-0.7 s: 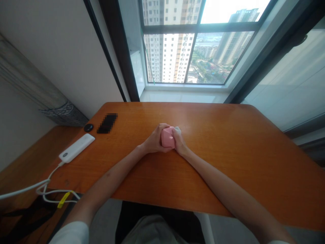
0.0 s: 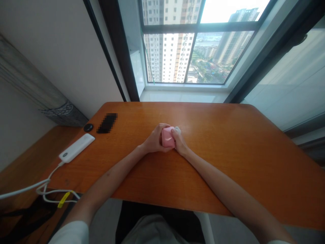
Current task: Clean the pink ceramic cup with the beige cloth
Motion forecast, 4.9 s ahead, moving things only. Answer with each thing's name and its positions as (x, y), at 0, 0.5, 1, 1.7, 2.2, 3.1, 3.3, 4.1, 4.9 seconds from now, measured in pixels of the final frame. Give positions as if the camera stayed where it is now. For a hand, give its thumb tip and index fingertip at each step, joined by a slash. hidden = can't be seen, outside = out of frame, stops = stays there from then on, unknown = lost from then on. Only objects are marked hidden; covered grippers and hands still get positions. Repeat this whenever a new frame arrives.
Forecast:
pink faceted ceramic cup: (168, 138) (168, 138) (168, 136) (168, 135) (170, 125) (167, 127) (172, 128) (168, 125) (165, 125)
beige cloth: (177, 130) (177, 130) (178, 131) (178, 131) (178, 127) (177, 122) (180, 123) hidden hidden
left hand: (171, 148)/(169, 127) (170, 153)/(171, 129) (170, 152)/(168, 124) (171, 150)/(168, 123) (175, 130)/(170, 115) (170, 127)/(167, 115) (177, 140)/(171, 115) (168, 129)/(168, 115) (161, 122)/(166, 114)
right hand: (171, 128)/(169, 134) (172, 126)/(170, 134) (167, 130)/(168, 134) (168, 130)/(169, 133) (172, 115)/(171, 122) (172, 118)/(169, 126) (180, 114)/(172, 121) (176, 115)/(169, 123) unknown

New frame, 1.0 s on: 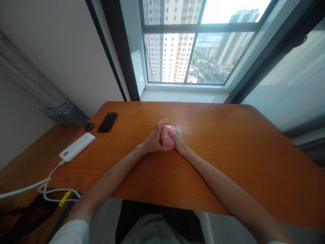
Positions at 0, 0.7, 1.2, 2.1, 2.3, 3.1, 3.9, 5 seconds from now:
pink faceted ceramic cup: (169, 136) (168, 135) (170, 125) (168, 127) (172, 127) (169, 125) (166, 125) (173, 127)
beige cloth: (178, 131) (179, 131) (178, 127) (178, 122) (181, 123) hidden hidden (182, 121)
left hand: (171, 152)/(168, 124) (172, 150)/(169, 123) (175, 130)/(170, 115) (170, 127)/(168, 115) (177, 140)/(172, 115) (168, 129)/(169, 115) (162, 122)/(166, 114) (175, 145)/(171, 116)
right hand: (168, 130)/(168, 134) (168, 130)/(169, 133) (173, 114)/(171, 122) (173, 118)/(170, 125) (181, 114)/(172, 121) (177, 115)/(169, 123) unknown

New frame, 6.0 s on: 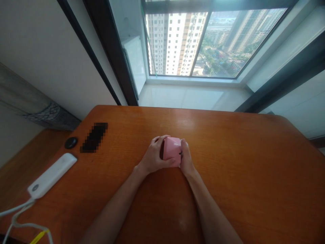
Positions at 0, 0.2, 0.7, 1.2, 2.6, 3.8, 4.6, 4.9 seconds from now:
left hand: (177, 164)/(170, 137) (178, 167)/(170, 134) (176, 161)/(170, 136) (178, 166)/(173, 136) (175, 147)/(173, 139) (173, 150)/(178, 145) (167, 145)/(174, 140) (174, 159)/(179, 148)
right hand: (183, 136)/(174, 146) (183, 136)/(173, 145) (180, 139)/(172, 146) (183, 136)/(172, 144) (181, 140)/(172, 146) (181, 137)/(169, 143) (178, 138)/(170, 147) (179, 137)/(167, 144)

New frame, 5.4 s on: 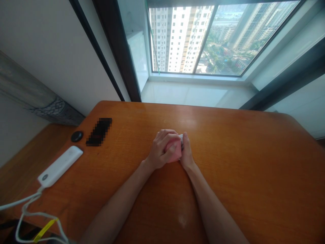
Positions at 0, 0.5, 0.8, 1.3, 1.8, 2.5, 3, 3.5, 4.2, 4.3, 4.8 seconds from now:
black smartphone: (100, 131) (100, 131) (100, 131) (100, 131) (100, 131) (100, 129) (107, 130) (150, 108) (151, 107) (150, 108) (105, 126)
left hand: (176, 144)/(180, 141) (172, 131)/(177, 136) (167, 134)/(176, 133) (175, 145)/(179, 139) (170, 131)/(175, 134) (114, 125)/(93, 118) (115, 132)/(94, 120) (152, 125)/(133, 94) (155, 125)/(136, 94) (153, 125)/(135, 93) (112, 130)/(92, 116)
right hand: (184, 131)/(173, 141) (181, 133)/(171, 141) (181, 133)/(173, 144) (181, 133)/(172, 142) (177, 134)/(172, 143) stops

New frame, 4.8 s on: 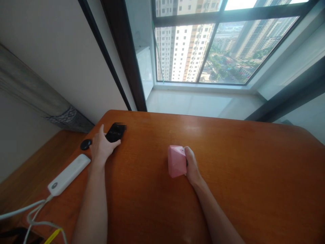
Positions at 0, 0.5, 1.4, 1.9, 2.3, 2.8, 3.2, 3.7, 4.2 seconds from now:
pink faceted ceramic cup: (177, 161) (177, 161) (187, 160) (187, 178) (191, 197) (190, 213) outside outside outside
beige cloth: hidden hidden hidden (202, 176) (201, 186) (209, 221) (202, 231) outside outside
black smartphone: (114, 135) (111, 140) (110, 143) stops
left hand: (120, 139)/(102, 124) (116, 141)/(102, 131) (191, 180)/(188, 148) (190, 185)/(185, 155) (188, 220)/(196, 193) outside/(190, 186) outside outside outside

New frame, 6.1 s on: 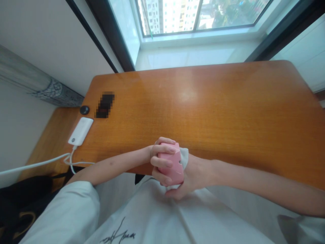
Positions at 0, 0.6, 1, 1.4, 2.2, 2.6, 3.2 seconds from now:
pink faceted ceramic cup: (171, 164) (173, 162) (172, 126) (173, 101) (177, 101) (179, 104) (176, 107)
beige cloth: (184, 158) (184, 139) (184, 128) (184, 102) (187, 101) (189, 99) (186, 100)
left hand: (196, 147)/(199, 139) (185, 150)/(178, 138) (164, 114)/(176, 111) (166, 81)/(180, 92) (173, 110)/(177, 88) (177, 123)/(179, 90) (175, 118)/(177, 98)

